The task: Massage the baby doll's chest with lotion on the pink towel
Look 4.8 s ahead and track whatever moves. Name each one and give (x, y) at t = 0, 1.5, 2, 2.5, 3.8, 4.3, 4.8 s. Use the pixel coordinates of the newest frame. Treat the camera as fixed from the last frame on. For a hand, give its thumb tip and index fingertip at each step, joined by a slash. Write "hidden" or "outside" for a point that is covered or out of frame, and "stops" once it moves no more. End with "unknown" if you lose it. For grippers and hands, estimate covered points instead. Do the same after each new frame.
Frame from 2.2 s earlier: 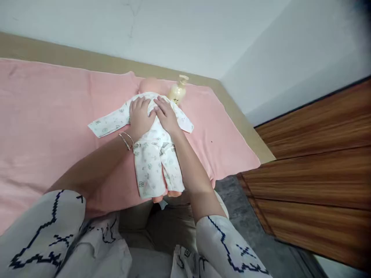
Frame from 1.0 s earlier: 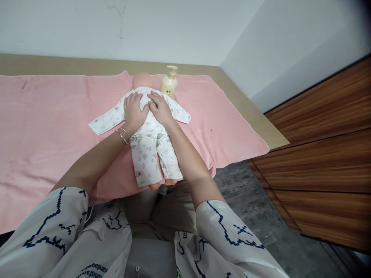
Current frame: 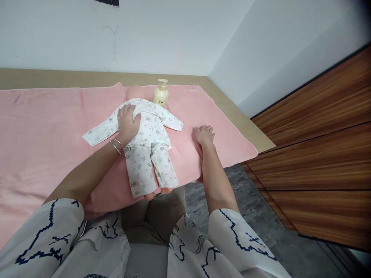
left hand: (139, 114)/(137, 107) (139, 116)/(136, 107) (140, 115)/(137, 107) (146, 85)/(151, 83) (85, 54)/(115, 52) unknown

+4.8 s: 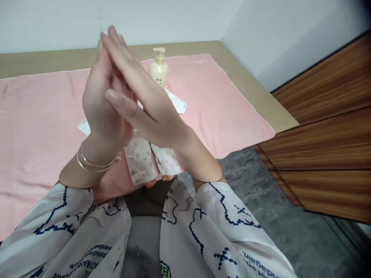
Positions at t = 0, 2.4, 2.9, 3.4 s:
left hand: (94, 52)/(122, 33) (110, 149)/(124, 138) (103, 141)/(116, 131) (121, 120)/(128, 115)

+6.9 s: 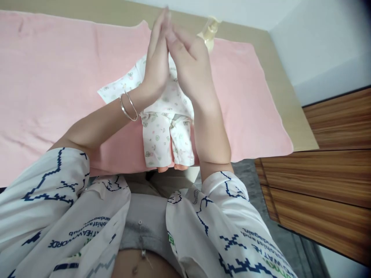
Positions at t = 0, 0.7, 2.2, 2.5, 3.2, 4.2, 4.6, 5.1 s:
baby doll in white patterned pajamas: (166, 104) (164, 108) hidden (168, 105) (165, 106) (163, 106) (166, 107) (155, 107)

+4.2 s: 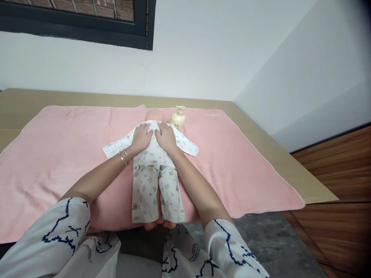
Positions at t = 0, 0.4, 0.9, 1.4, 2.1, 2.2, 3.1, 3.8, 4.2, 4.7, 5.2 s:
baby doll in white patterned pajamas: (155, 158) (157, 159) (148, 159) (149, 159) (150, 160) (150, 160) (148, 161) (149, 161) stops
left hand: (152, 131)/(151, 125) (153, 137)/(153, 129) (144, 135)/(147, 133) (146, 135)/(147, 128) (144, 133)/(145, 127) (146, 136)/(146, 129) (144, 134)/(147, 133) (144, 135)/(146, 128) (144, 135)/(145, 128) (145, 137)/(149, 131) (147, 141)/(150, 134)
right hand: (157, 131)/(157, 124) (160, 132)/(156, 127) (151, 131)/(148, 126) (149, 129)/(150, 127) (150, 132)/(150, 124) (150, 133)/(150, 124) (148, 137)/(151, 128) (147, 137)/(151, 130) (149, 133)/(151, 125) (149, 135)/(150, 126) (152, 131)/(156, 124)

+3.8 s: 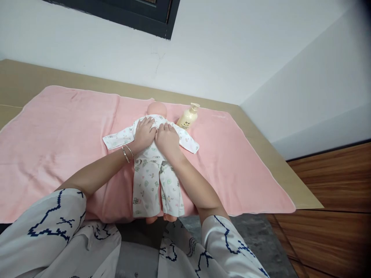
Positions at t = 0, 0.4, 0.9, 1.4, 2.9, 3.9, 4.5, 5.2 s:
left hand: (154, 128)/(155, 120) (154, 128)/(154, 120) (155, 130)/(159, 124) (157, 134)/(160, 127) (154, 126)/(155, 119) (153, 127)/(153, 120) (155, 129)/(154, 121) (157, 133)/(158, 124)
right hand: (158, 130)/(161, 124) (159, 126)/(161, 118) (159, 128)/(160, 118) (162, 124)/(166, 118) (159, 128)/(156, 120) (158, 131)/(156, 127) (160, 128)/(161, 120) (160, 128)/(160, 119)

